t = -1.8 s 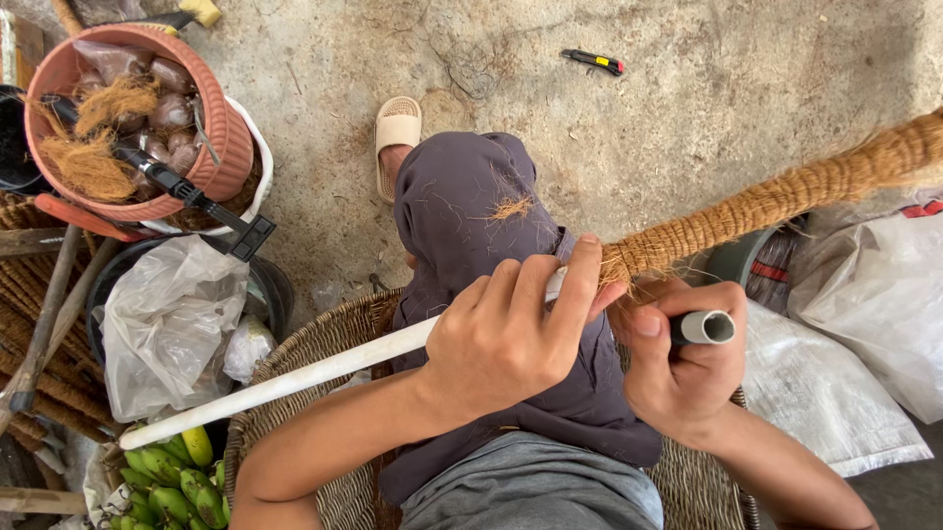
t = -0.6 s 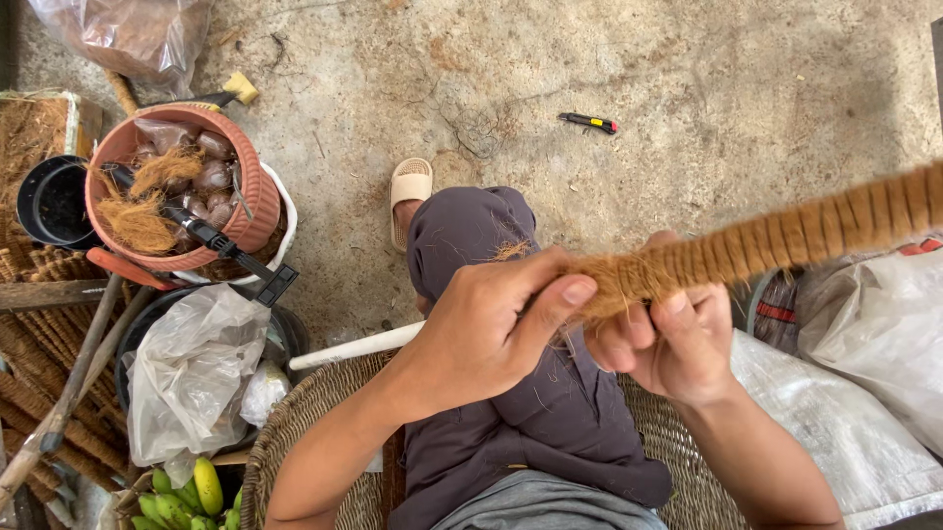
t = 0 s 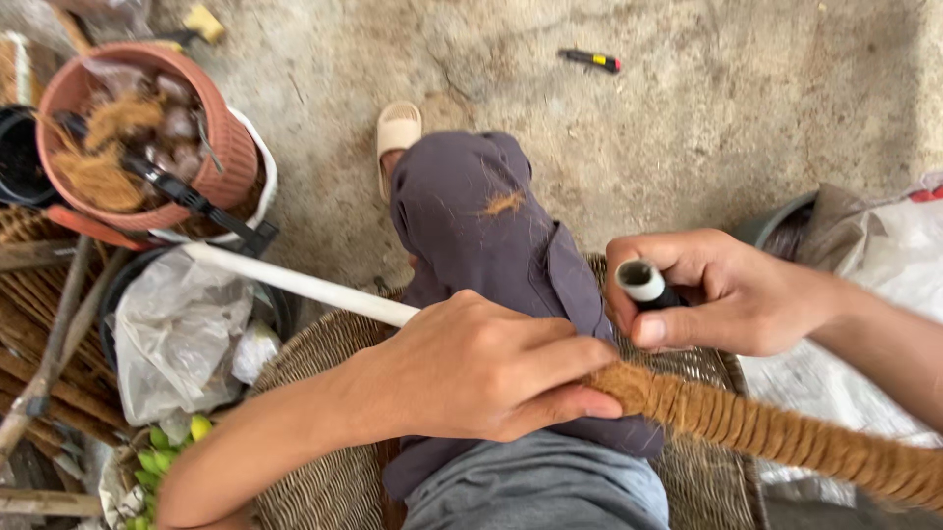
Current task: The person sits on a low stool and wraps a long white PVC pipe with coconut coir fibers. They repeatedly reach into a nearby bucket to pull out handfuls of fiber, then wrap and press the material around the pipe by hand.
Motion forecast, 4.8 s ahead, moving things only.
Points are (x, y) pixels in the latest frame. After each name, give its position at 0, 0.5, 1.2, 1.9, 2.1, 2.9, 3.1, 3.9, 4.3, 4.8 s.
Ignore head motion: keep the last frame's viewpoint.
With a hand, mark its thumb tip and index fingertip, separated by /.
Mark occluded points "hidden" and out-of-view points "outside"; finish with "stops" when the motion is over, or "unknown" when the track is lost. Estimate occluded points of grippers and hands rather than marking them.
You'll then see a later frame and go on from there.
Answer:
white PVC pipe wrapped in coir: (619, 386) (608, 359) (596, 289) (593, 254) (600, 234) (634, 365) (618, 389) (611, 279) (612, 273) (619, 282)
tube spool of black thread: (651, 291) (628, 297) (701, 412) (691, 279) (690, 294) (656, 256) (632, 290) (663, 351) (657, 360) (644, 314)
left hand: (612, 416)/(599, 360) (570, 359)/(559, 331) (553, 290)/(543, 272) (595, 285)/(565, 240) (605, 268)/(576, 226) (634, 401)/(628, 358) (604, 422)/(573, 372) (596, 300)/(576, 252) (624, 304)/(585, 247) (622, 313)/(607, 261)
right hand: (639, 335)/(639, 332) (575, 327)/(623, 332) (638, 387)/(675, 394) (643, 282)/(652, 319) (643, 289)/(656, 319) (645, 292)/(655, 299) (606, 320)/(651, 339) (632, 354)/(656, 351) (613, 328)/(635, 332) (680, 285)/(651, 290)

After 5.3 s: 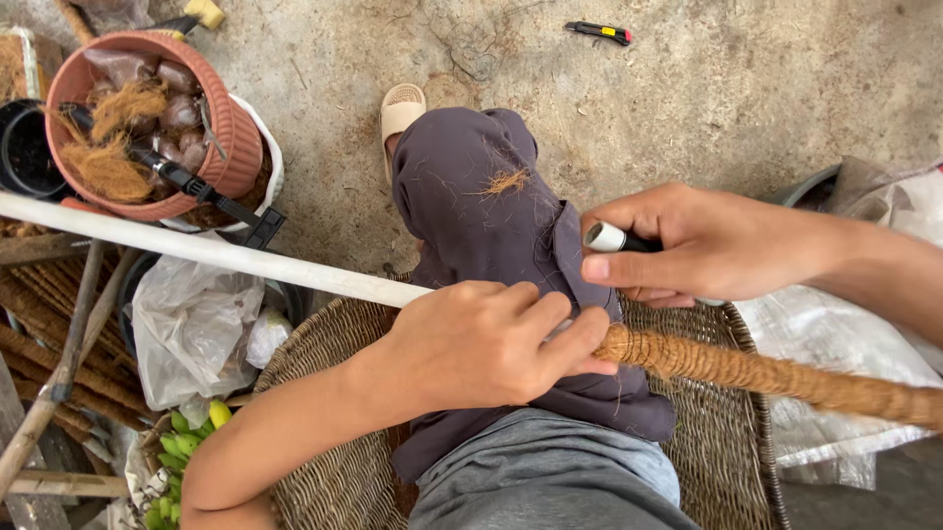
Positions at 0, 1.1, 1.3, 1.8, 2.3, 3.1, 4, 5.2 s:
white PVC pipe wrapped in coir: (611, 344) (572, 248) (580, 245) (595, 274) (617, 350) (610, 238) (626, 193) (629, 397)
tube spool of black thread: (631, 246) (634, 355) (638, 340) (628, 232) (624, 256) (651, 325) (673, 257) (646, 303)
left hand: (604, 367)/(585, 309) (581, 275)/(541, 214) (582, 281)/(549, 228) (590, 305)/(583, 260) (582, 340)/(581, 307) (572, 244)/(578, 205) (613, 225)/(614, 185) (603, 410)/(586, 361)
right hand: (594, 268)/(611, 294) (573, 323)/(606, 325) (580, 322)/(608, 311) (642, 233)/(622, 270) (576, 297)/(629, 302) (613, 321)/(646, 308) (721, 228)/(671, 258) (593, 335)/(602, 330)

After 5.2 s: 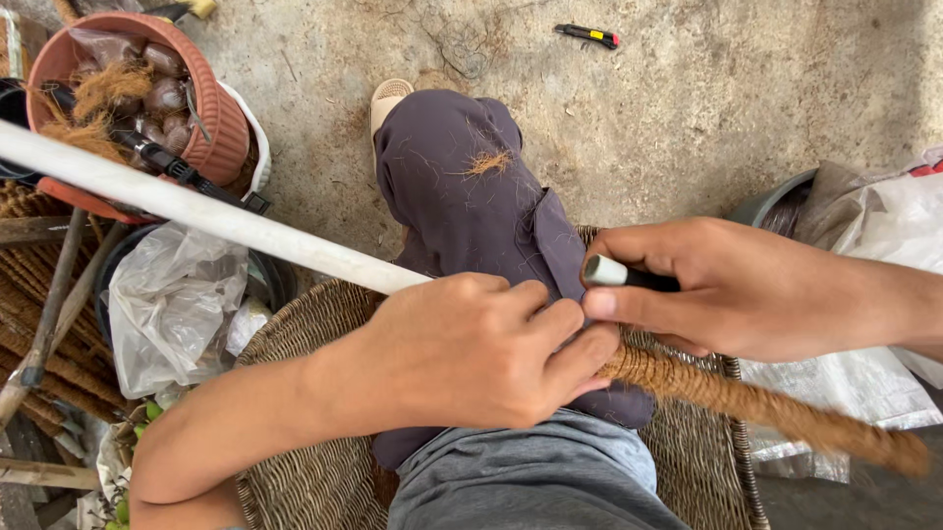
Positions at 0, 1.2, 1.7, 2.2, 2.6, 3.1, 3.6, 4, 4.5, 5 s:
white PVC pipe wrapped in coir: (619, 361) (611, 242) (619, 241) (611, 236) (552, 92) (409, 52) (372, 86) (375, 106) (351, 107) (345, 127)
tube spool of black thread: (637, 278) (644, 361) (707, 300) (683, 266) (601, 120) (454, 56) (410, 101) (412, 105) (402, 132) (393, 142)
left hand: (594, 374)/(578, 327) (606, 271)/(596, 196) (604, 264)/(607, 211) (595, 249)/(572, 164) (531, 118)/(541, 78) (362, 232)/(347, 219) (370, 238)/(345, 216) (342, 219)/(325, 211) outside outside
right hand: (585, 307)/(593, 307) (597, 316)/(627, 315) (646, 303)/(670, 304) (636, 257)/(677, 182) (557, 113)/(550, 100) (415, 52)/(430, 69) (371, 100)/(403, 113) (381, 113)/(380, 116) (366, 146)/(375, 139) (360, 163)/(390, 153)

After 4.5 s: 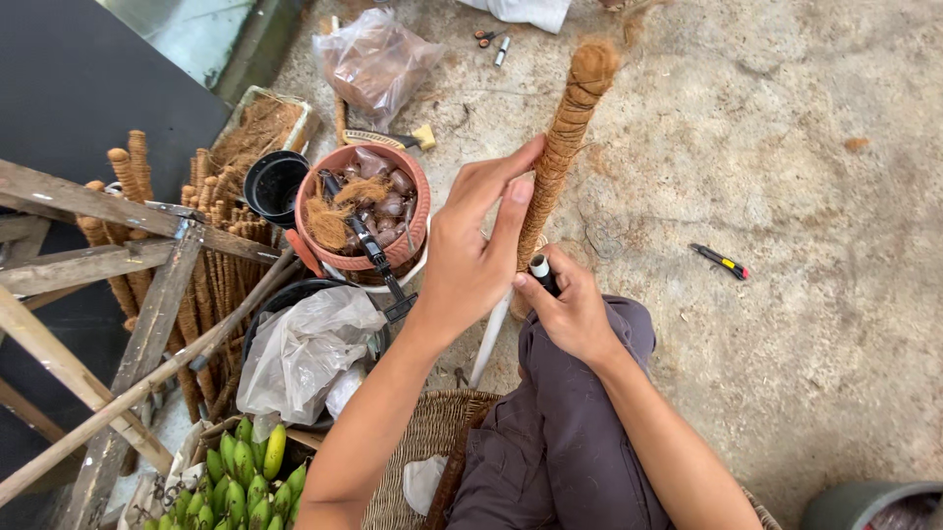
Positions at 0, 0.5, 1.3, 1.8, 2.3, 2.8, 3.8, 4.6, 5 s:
white PVC pipe wrapped in coir: (523, 258) (510, 267) (499, 266) (499, 267) (507, 278) (513, 260) (661, 253) (711, 429) (717, 463)
tube spool of black thread: (545, 277) (534, 281) (529, 280) (526, 283) (530, 295) (543, 275) (738, 294) (757, 364) (748, 388)
left hand: (524, 187)/(532, 143) (512, 175)/(504, 163) (502, 216)/(490, 178) (505, 188)/(475, 181) (507, 202)/(487, 182) (484, 251)/(462, 218) (660, 247)/(674, 244) (697, 444)/(696, 397) (701, 458)/(693, 416)
right hand: (513, 277)/(521, 273) (502, 286)/(528, 287) (499, 291)/(517, 275) (505, 290)/(519, 274) (508, 299)/(512, 259) (514, 280)/(535, 277) (713, 265)/(726, 275) (719, 387)/(736, 392) (684, 394)/(719, 423)

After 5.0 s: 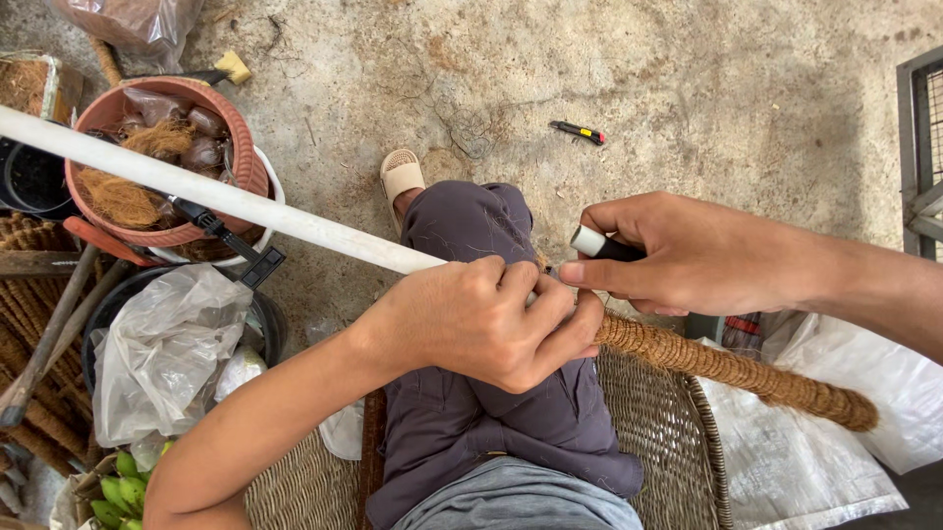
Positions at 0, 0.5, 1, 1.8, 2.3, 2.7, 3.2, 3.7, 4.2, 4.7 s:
white PVC pipe wrapped in coir: (601, 328) (564, 348) (603, 235) (605, 215) (599, 210) (601, 229) (570, 215) (521, 180) (507, 208) (399, 138)
tube spool of black thread: (611, 250) (568, 284) (666, 221) (675, 316) (688, 268) (674, 271) (636, 226) (588, 201) (582, 217) (453, 142)
left hand: (588, 329)/(572, 293) (558, 364)/(545, 323) (578, 250)/(569, 216) (604, 235)/(584, 190) (600, 240)/(579, 189) (600, 255)/(585, 201) (549, 236)/(515, 167) (492, 203)/(478, 156) (477, 220)/(473, 158) (316, 155)/(301, 111)
right hand: (560, 276)/(596, 292) (531, 297)/(560, 306) (610, 229)/(636, 239) (624, 288)/(651, 292) (634, 251)/(676, 243) (621, 265)/(658, 222) (582, 237)/(565, 192) (544, 211)/(523, 166) (526, 227)/(509, 191) (410, 148)/(429, 152)

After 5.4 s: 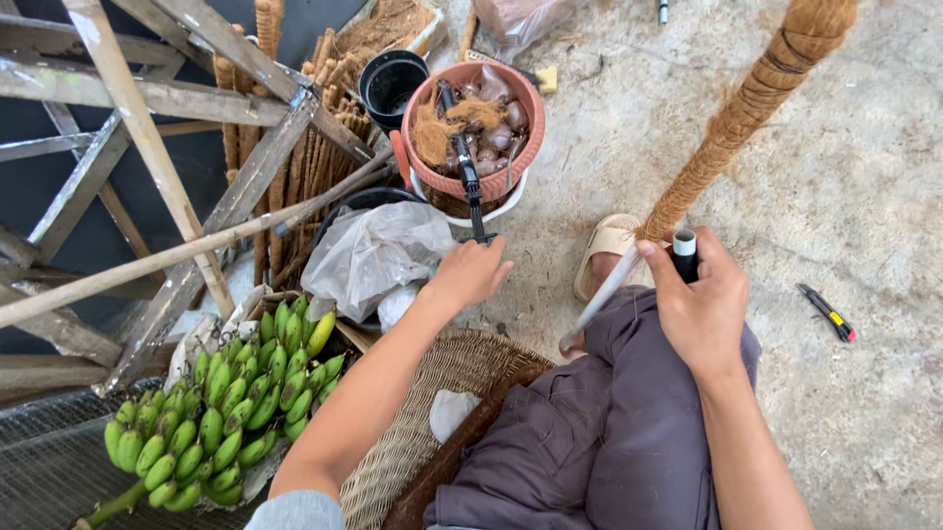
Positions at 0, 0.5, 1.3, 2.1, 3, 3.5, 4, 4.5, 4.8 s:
white PVC pipe wrapped in coir: (651, 233) (656, 228) (640, 224) (635, 225) (645, 223) (647, 229) (647, 230) (674, 226) (808, 310)
tube spool of black thread: (684, 258) (692, 249) (671, 244) (671, 245) (679, 245) (682, 249) (682, 250) (723, 244) (927, 355)
small tuft of coir fiber: hidden hidden hidden (442, 121) (453, 92) (452, 46) (457, 65) (618, 163) (763, 301)
left hand: (508, 265)/(495, 253) (516, 274)/(504, 255) (460, 161)/(456, 158) (438, 106)/(446, 107) (455, 87)/(458, 95) (447, 57)/(454, 73) (461, 72)/(464, 84) (615, 194)/(623, 183) (783, 313)/(810, 296)
right hand: (648, 241)/(666, 250) (654, 239)/(672, 250) (637, 236)/(654, 239) (636, 238)/(652, 244) (643, 238)/(658, 242) (645, 242)/(665, 244) (646, 241)/(666, 248) (680, 241)/(693, 241) (842, 340)/(839, 330)

